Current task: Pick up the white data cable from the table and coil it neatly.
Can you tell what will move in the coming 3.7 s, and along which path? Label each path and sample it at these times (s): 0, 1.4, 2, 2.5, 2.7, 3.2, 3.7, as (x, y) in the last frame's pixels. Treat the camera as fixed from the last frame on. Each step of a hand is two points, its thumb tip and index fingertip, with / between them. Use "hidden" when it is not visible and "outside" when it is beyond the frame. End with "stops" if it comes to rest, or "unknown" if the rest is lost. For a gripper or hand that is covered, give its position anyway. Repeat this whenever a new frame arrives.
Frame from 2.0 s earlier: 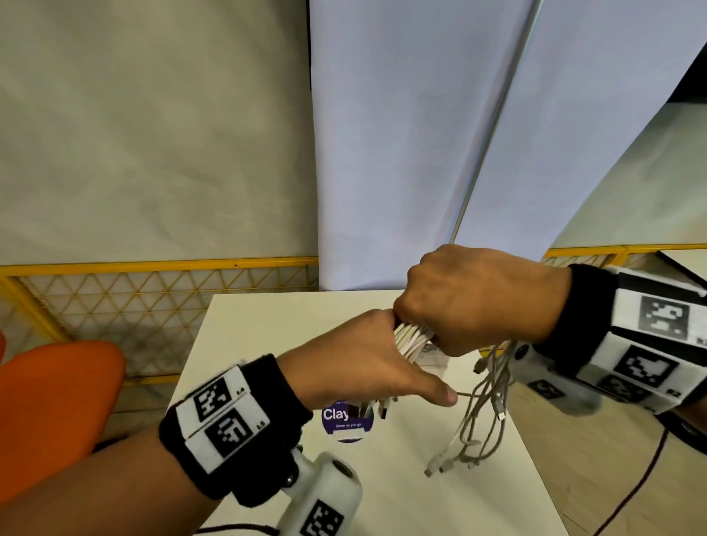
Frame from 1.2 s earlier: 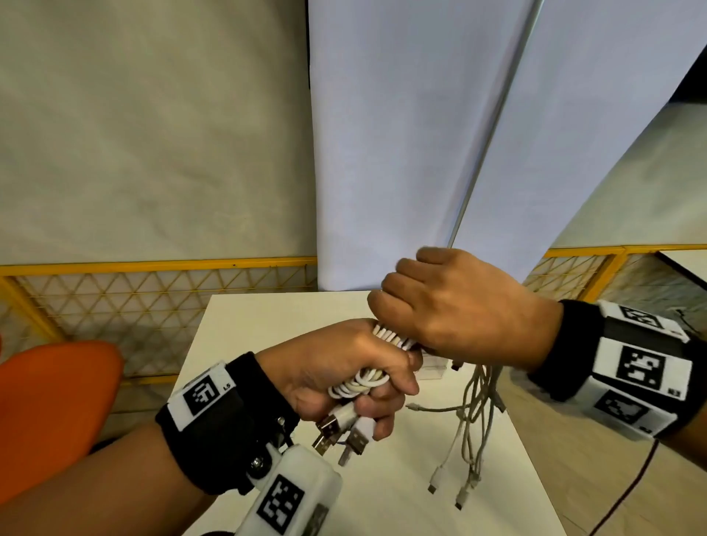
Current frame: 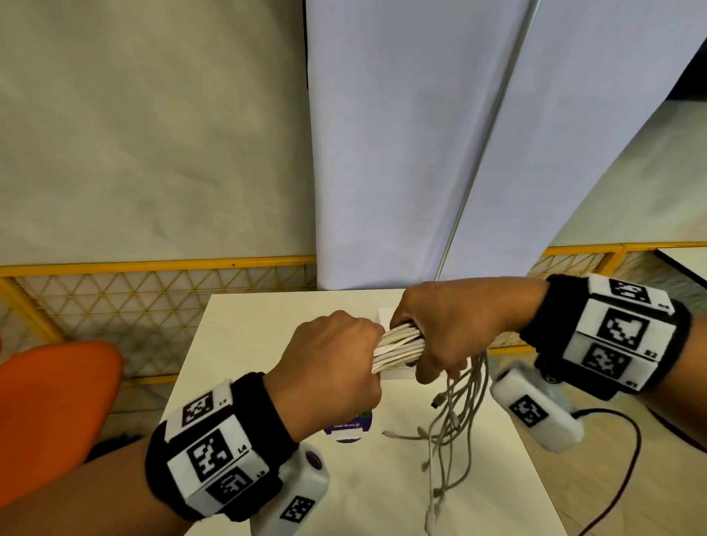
bundle of white data cables: (395, 347) (351, 312) (322, 275) (348, 288) (346, 287) (371, 293) (375, 276)
left hand: (386, 356)/(385, 338) (285, 311)/(303, 310) (299, 265)/(300, 258) (357, 306)/(335, 294) (373, 310)/(347, 303) (420, 284)/(396, 301) (433, 280)/(407, 242)
right hand: (418, 371)/(415, 358) (414, 358)/(429, 369) (426, 394)/(424, 368) (357, 317)/(384, 339) (379, 307)/(424, 318) (405, 245)/(427, 275) (407, 222)/(387, 303)

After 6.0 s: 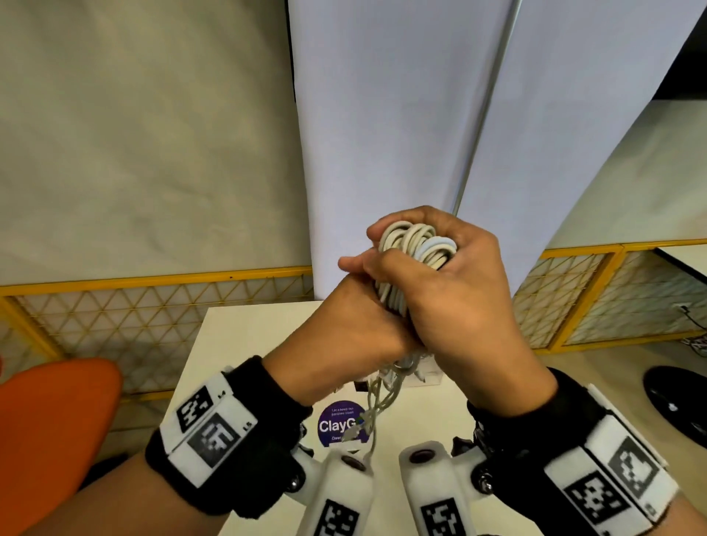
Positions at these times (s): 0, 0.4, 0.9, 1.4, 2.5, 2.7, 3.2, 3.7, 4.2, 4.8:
bundle of white data cables: (400, 282) (394, 309) (403, 335) (327, 276) (345, 282) (351, 278) (332, 272) (307, 287) (308, 268) (315, 272)
left hand: (422, 322)/(436, 287) (427, 361)/(426, 353) (445, 384)/(444, 387) (380, 274)/(373, 303) (398, 300)/(375, 316) (403, 286)/(385, 307) (374, 245)/(369, 275) (352, 271)/(340, 295) (356, 257)/(344, 276) (361, 259)/(349, 282)
right hand: (365, 260)/(368, 240) (352, 254)/(380, 252) (339, 242)/(376, 249) (326, 359)/(346, 300) (373, 383)/(406, 382) (369, 369)/(388, 361) (360, 351)/(354, 368) (423, 406)/(412, 416) (422, 391)/(413, 388) (422, 392)/(415, 368)

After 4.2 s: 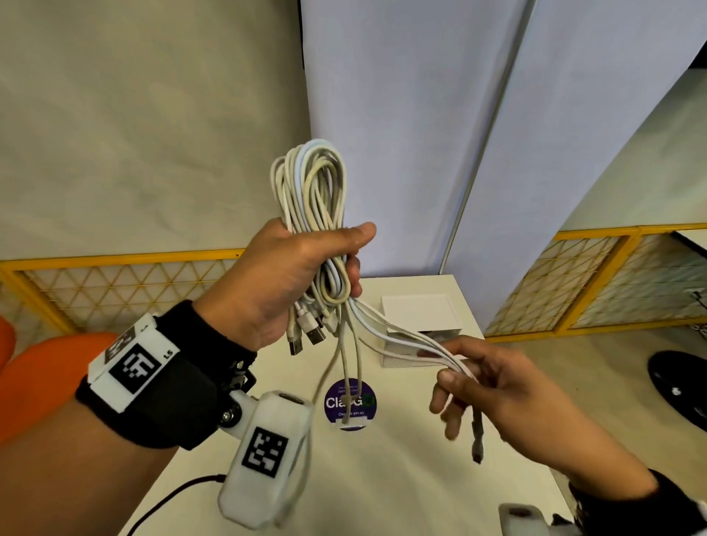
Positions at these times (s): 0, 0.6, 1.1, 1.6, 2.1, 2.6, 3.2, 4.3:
bundle of white data cables: (320, 243) (329, 247) (338, 263) (320, 290) (368, 339) (376, 375) (386, 398) (384, 383)
left hand: (373, 231)/(360, 251) (377, 234)/(364, 258) (389, 248)/(375, 271) (369, 305)/(346, 302) (403, 382)/(384, 372) (404, 432)/(386, 409) (421, 455)/(394, 434) (419, 429)/(412, 433)
right hand: (436, 371)/(427, 369) (435, 373)/(428, 349) (354, 354)/(360, 351) (380, 383)/(436, 396) (407, 383)/(460, 373) (405, 369)/(457, 371) (401, 373)/(451, 349) (351, 361)/(351, 339)

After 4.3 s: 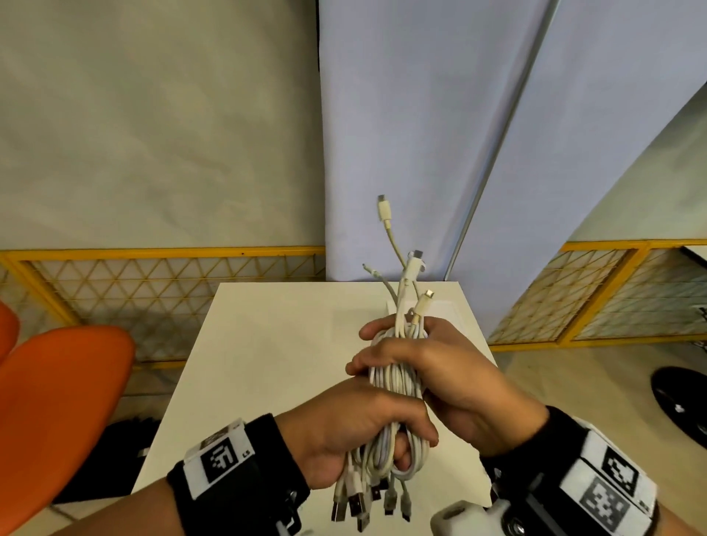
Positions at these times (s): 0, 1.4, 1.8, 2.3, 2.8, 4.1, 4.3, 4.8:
bundle of white data cables: (394, 392) (416, 376) (392, 368) (369, 385) (353, 382) (325, 380) (333, 384) (328, 388)
left hand: (429, 441)/(423, 445) (460, 452)/(447, 416) (409, 419)/(404, 416) (403, 422)/(427, 386) (410, 379)/(387, 398) (376, 353)/(352, 362) (384, 350)/(359, 364) (383, 364)/(362, 372)
right hand: (362, 369)/(362, 345) (371, 294)/(389, 287) (363, 297)/(364, 306) (347, 304)/(360, 326) (383, 289)/(361, 307) (373, 340)/(397, 378) (397, 330)/(424, 308) (383, 331)/(411, 343)

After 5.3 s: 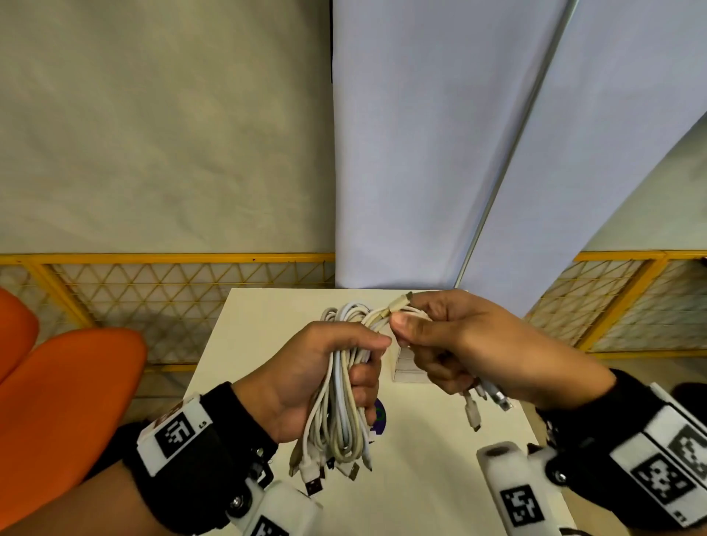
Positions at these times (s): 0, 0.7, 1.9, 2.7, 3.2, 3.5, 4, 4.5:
bundle of white data cables: (342, 387) (366, 383) (370, 388) (357, 371) (376, 378) (371, 390) (391, 439) (392, 412)
left hand: (394, 352)/(372, 358) (410, 365)/(403, 377) (418, 315)/(432, 329) (381, 343)/(376, 355) (414, 355)/(412, 339) (404, 343)/(400, 324) (447, 415)/(441, 397) (432, 383)/(430, 337)
right hand: (389, 317)/(416, 344) (401, 295)/(407, 292) (420, 325)/(396, 281) (307, 427)/(346, 331) (356, 429)/(352, 402) (345, 444)/(361, 439) (371, 498)/(326, 467) (374, 479)/(368, 472)

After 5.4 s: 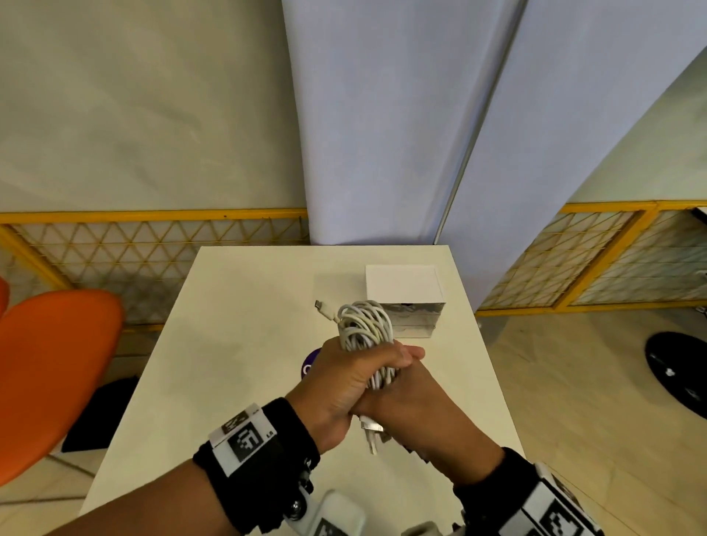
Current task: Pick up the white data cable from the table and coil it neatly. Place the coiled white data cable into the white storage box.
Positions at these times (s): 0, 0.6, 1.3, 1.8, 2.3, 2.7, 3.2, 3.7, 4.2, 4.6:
bundle of white data cables: (370, 356) (366, 407) (316, 391) (319, 392) (336, 385) (370, 374) (399, 367) (442, 358) (406, 336) (393, 341)
clear plastic drawer of the white storage box: (409, 330) (409, 330) (399, 324) (402, 337) (404, 324) (404, 324) (404, 324) (400, 344) (396, 354) (391, 357)
left hand: (410, 362)/(414, 358) (407, 410)/(386, 411) (354, 400)/(325, 401) (350, 395)/(335, 397) (361, 381)/(357, 376) (395, 371)/(385, 355) (425, 373)/(414, 355) (376, 361)/(376, 345) (373, 368)/(375, 371) (377, 371)/(378, 374)
right hand: (348, 392)/(342, 364) (418, 404)/(416, 392) (417, 340)/(417, 326) (436, 356)/(426, 346) (390, 339)/(398, 345) (358, 413)/(355, 382) (390, 404)/(388, 396) (432, 378)/(440, 382) (406, 354)/(417, 346) (401, 354)/(405, 343)

